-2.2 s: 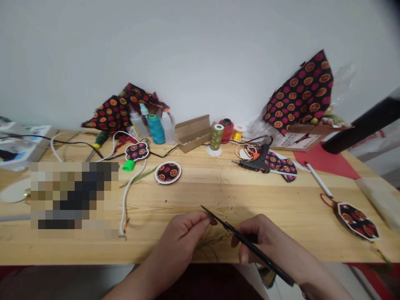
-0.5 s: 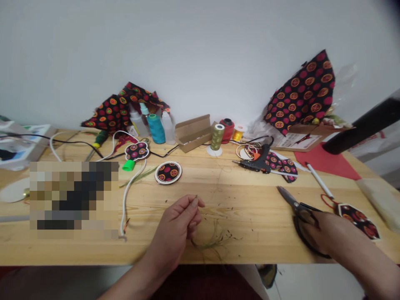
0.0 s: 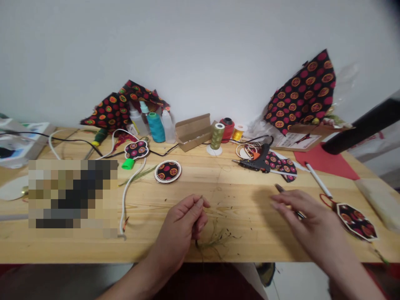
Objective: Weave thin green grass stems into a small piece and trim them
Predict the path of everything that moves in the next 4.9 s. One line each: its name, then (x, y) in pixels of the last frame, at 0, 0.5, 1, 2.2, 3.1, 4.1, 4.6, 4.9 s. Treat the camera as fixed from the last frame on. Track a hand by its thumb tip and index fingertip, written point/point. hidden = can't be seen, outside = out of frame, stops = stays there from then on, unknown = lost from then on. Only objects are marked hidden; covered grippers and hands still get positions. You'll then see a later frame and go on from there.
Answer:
bunch of thin green stems: (209, 232) (204, 230) (202, 233) (211, 227) (213, 230) (218, 233) (215, 229) (216, 229)
left hand: (205, 199)/(209, 208) (212, 206)/(212, 216) (215, 208)/(215, 217) (213, 205)/(219, 216) (217, 208)/(223, 226) (221, 217)/(217, 240) (213, 207)/(222, 226) (218, 211)/(223, 229)
right hand: (278, 205)/(273, 202) (202, 236)/(194, 237) (208, 228)/(204, 241) (228, 195)/(222, 199) (226, 205)/(222, 214) (216, 217)/(218, 217) (217, 204)/(221, 211) (216, 203)/(221, 211)

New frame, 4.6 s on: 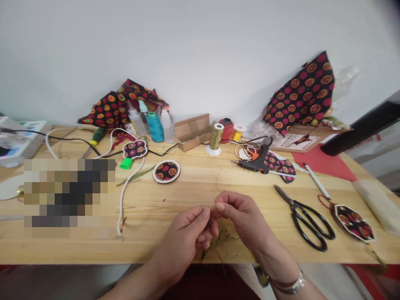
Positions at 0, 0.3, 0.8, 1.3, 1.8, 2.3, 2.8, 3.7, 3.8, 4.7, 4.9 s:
left hand: (211, 208)/(219, 226) (216, 212)/(220, 230) (211, 209)/(220, 226) (215, 214)/(219, 233) (213, 217)/(218, 231) (212, 219)/(219, 226) (210, 218)/(214, 231) (208, 217)/(217, 216) (208, 218)/(217, 215) (209, 215)/(214, 229) (210, 215)/(215, 228)
right hand: (215, 204)/(219, 212) (214, 203)/(218, 211) (214, 202)/(218, 210) (217, 204)/(218, 206) (217, 209)/(214, 216) (221, 205)/(219, 214) (217, 207)/(216, 220) (221, 212)/(214, 215) (219, 212)/(214, 216) (219, 208)/(214, 211) (216, 211)/(214, 218)

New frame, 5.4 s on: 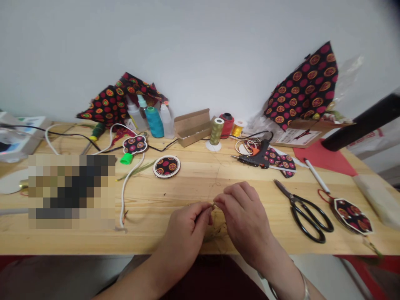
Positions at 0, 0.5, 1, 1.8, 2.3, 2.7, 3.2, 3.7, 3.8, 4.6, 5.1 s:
bunch of thin green stems: (212, 223) (212, 224) (212, 224) (214, 227) (213, 227) (213, 226) (211, 217) (207, 203) (204, 199) (199, 188) (201, 192)
left hand: (209, 209)/(215, 220) (211, 210)/(217, 219) (210, 209)/(214, 222) (215, 208)/(214, 227) (216, 207)/(222, 223) (217, 210)/(221, 227) (209, 200)/(214, 202) (200, 185)/(203, 181) (200, 184)/(203, 180) (184, 183)/(185, 187) (181, 193)/(183, 200)
right hand: (219, 201)/(215, 206) (217, 204)/(215, 212) (219, 200)/(216, 204) (213, 207)/(212, 205) (213, 202)/(218, 210) (212, 204)/(219, 212) (224, 186)/(215, 170) (204, 191)/(192, 182) (203, 193)/(191, 184) (219, 182)/(216, 190) (222, 177)/(220, 183)

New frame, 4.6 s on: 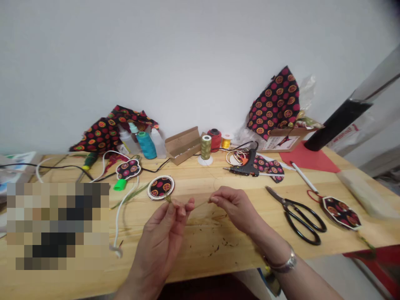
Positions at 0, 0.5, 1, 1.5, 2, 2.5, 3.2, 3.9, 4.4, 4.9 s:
bunch of thin green stems: (193, 207) (195, 211) (202, 221) (204, 212) (204, 213) (205, 209) (203, 208) (189, 204) (186, 206) (184, 208)
left hand: (177, 205)/(179, 209) (175, 215)/(177, 222) (170, 216)/(181, 215) (206, 200)/(214, 196) (181, 194)/(180, 199) (211, 209)/(209, 186) (201, 209)/(209, 199) (190, 204)/(193, 215) unknown
right hand: (212, 198)/(210, 206) (214, 192)/(213, 199) (211, 201)/(210, 209) (210, 202)/(213, 214) (215, 192)/(216, 200) (209, 200)/(205, 209) (209, 201)/(206, 213) (206, 172)/(206, 178) (199, 131)/(196, 135) (228, 77)/(225, 82)

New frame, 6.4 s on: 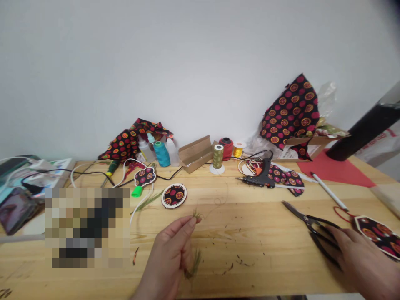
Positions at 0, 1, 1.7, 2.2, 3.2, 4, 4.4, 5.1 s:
black scissors: (316, 229) (243, 261) (247, 258) (250, 259) (316, 228) stops
bunch of thin green stems: (195, 242) (197, 240) (199, 251) (194, 249) (194, 246) (196, 248) (205, 238) (216, 229)
left hand: (194, 218)/(196, 221) (198, 225)/(200, 231) (210, 233)/(212, 243) (198, 226)/(200, 231) (194, 226)/(197, 227) (200, 224)/(203, 228) (212, 220)/(215, 221) (221, 218)/(224, 226)
right hand: (328, 243)/(319, 232) (234, 271)/(232, 280) (231, 267)/(237, 273) (241, 282)/(255, 285) (317, 221)/(323, 231) (232, 238)/(232, 245) (234, 229)/(231, 240) (229, 210)/(227, 217)

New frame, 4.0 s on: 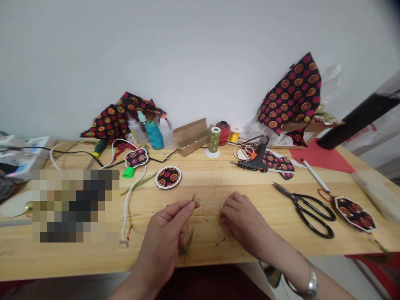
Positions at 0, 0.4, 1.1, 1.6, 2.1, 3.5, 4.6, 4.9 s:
bunch of thin green stems: (191, 223) (199, 215) (210, 206) (207, 208) (206, 208) (212, 209) stops
left hand: (195, 202)/(198, 206) (207, 198)/(210, 200) (216, 197)/(218, 204) (211, 194)/(211, 201) (212, 195)/(212, 201) (216, 201)/(218, 212) (217, 200)/(221, 206) (218, 202)/(221, 215)
right hand: (224, 215)/(224, 222) (228, 207)/(224, 217) (224, 189)/(222, 196) (218, 204)/(212, 201) (218, 201)/(218, 206) (219, 202)/(220, 195) (218, 203)/(218, 205) (218, 199)/(220, 202)

